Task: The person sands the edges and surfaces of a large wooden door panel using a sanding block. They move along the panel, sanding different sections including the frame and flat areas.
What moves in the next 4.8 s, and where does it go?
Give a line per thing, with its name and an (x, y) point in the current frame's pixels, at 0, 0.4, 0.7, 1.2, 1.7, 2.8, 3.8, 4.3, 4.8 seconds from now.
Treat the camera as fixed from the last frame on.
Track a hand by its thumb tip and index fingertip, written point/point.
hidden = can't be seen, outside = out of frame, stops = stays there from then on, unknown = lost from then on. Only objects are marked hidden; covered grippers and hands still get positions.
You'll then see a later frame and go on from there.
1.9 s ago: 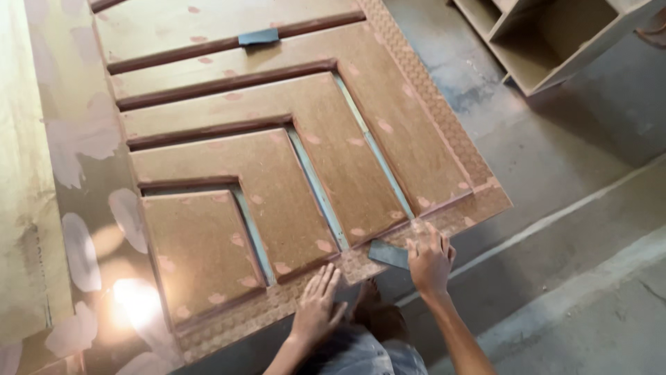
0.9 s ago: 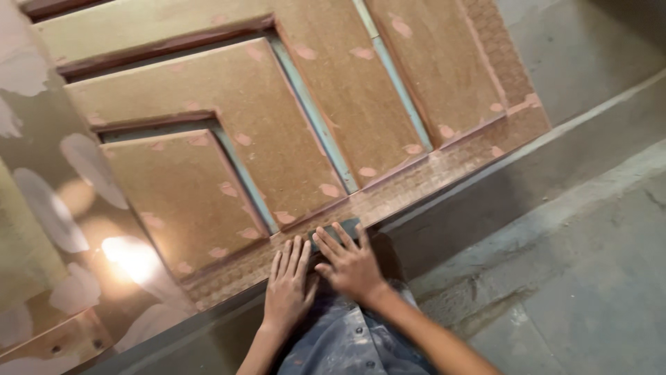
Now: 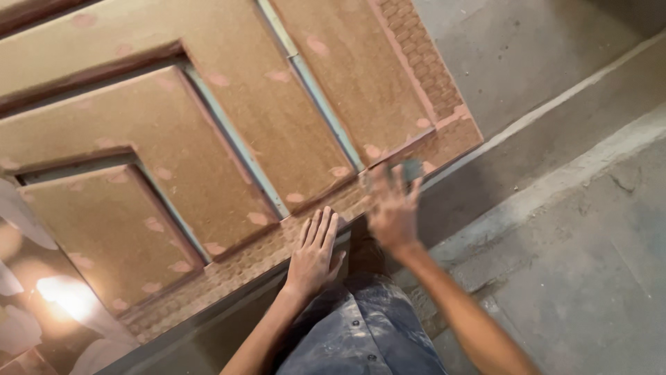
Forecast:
grey-blue sanding block: (399, 174) (451, 146) (409, 160) (410, 159) (429, 142) (377, 171) (459, 141) (469, 119) (493, 113)
left hand: (342, 256)/(334, 217) (364, 238)/(356, 202) (369, 240)/(358, 204) (431, 189)/(434, 158) (419, 179)/(437, 146) (407, 200)/(410, 164) (447, 184)/(462, 154) (467, 163)/(479, 131) (490, 152)/(502, 120)
right hand: (366, 203)/(369, 176) (413, 173)/(414, 145) (391, 187)/(390, 162) (460, 156)/(477, 139) (461, 137)/(478, 123) (483, 125)/(474, 115) (487, 126)/(473, 118) (505, 139)/(495, 127) (480, 199)/(465, 196)

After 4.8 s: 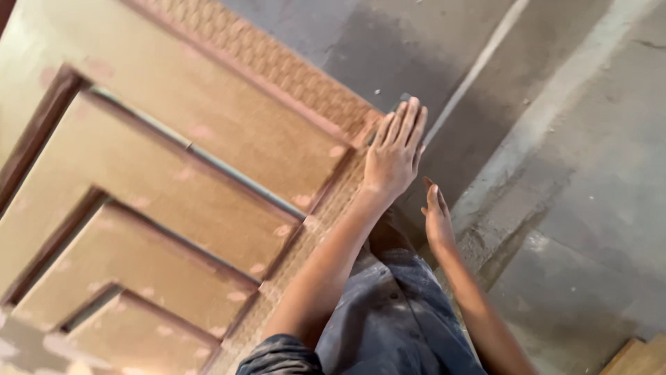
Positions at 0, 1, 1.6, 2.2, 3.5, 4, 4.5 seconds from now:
grey-blue sanding block: (399, 109) (298, 251) (297, 217) (325, 202) (326, 196) (299, 231) (312, 216)
left hand: (414, 150)/(410, 114) (298, 259)/(294, 248) (286, 226)/(276, 204) (344, 183)/(322, 203) (324, 193)/(312, 213) (311, 196)/(300, 229) (324, 200)/(317, 220)
right hand: (436, 190)/(427, 181) (390, 200)/(384, 193) (293, 194)/(284, 185) (268, 174)/(256, 181) (281, 163)/(260, 175) (282, 163)/(260, 173) (283, 171)/(263, 180)

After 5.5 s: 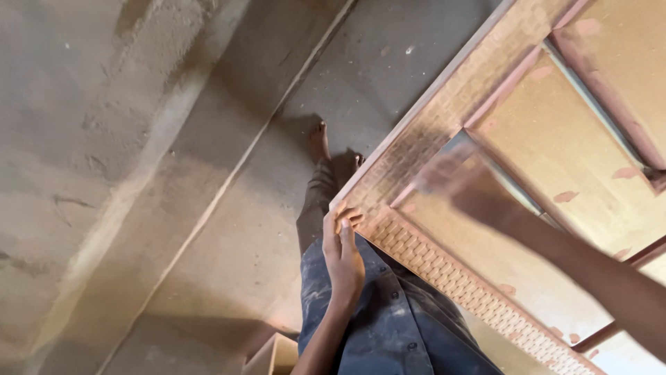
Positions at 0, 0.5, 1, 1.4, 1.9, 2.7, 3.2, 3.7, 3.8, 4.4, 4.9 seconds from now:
grey-blue sanding block: (442, 162) (449, 159) (406, 193) (411, 189) (415, 191) (444, 160) (427, 185) (426, 196) (469, 142) (417, 187) (417, 190)
left hand: (344, 220)/(344, 201) (359, 233)/(357, 214) (351, 236)/(345, 216) (354, 240)/(347, 220) (361, 239)/(357, 219) (363, 233)/(351, 212) (365, 232)/(351, 208) (383, 226)/(372, 203) (389, 225)/(379, 201) (369, 218)/(359, 195) (356, 225)/(346, 205)
right hand: (433, 190)/(415, 183) (428, 184)/(414, 181) (415, 201)/(394, 201) (413, 199)/(399, 198) (417, 198)/(402, 197) (435, 192)/(407, 186) (435, 200)/(415, 187) (439, 215)/(408, 196) (453, 201)/(424, 178) (425, 193)/(412, 193) (420, 197)/(409, 198)

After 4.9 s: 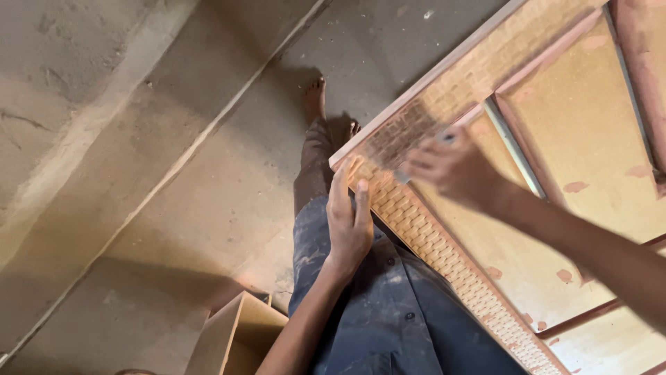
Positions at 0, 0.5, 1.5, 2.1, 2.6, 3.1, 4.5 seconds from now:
grey-blue sanding block: (427, 155) (475, 104) (503, 92) (467, 117) (443, 148) (587, 36) (581, 34)
left hand: (362, 181)/(353, 156) (407, 167)/(396, 135) (470, 128)/(502, 96) (436, 158)/(458, 124) (422, 171)/(450, 137) (561, 66)/(607, 15) (556, 54)/(589, 22)
right hand: (429, 163)/(416, 163) (478, 96)/(478, 84) (500, 164)/(521, 151) (495, 161)/(518, 149) (536, 145)/(554, 133) (613, 53)/(635, 56) (626, 47)/(629, 53)

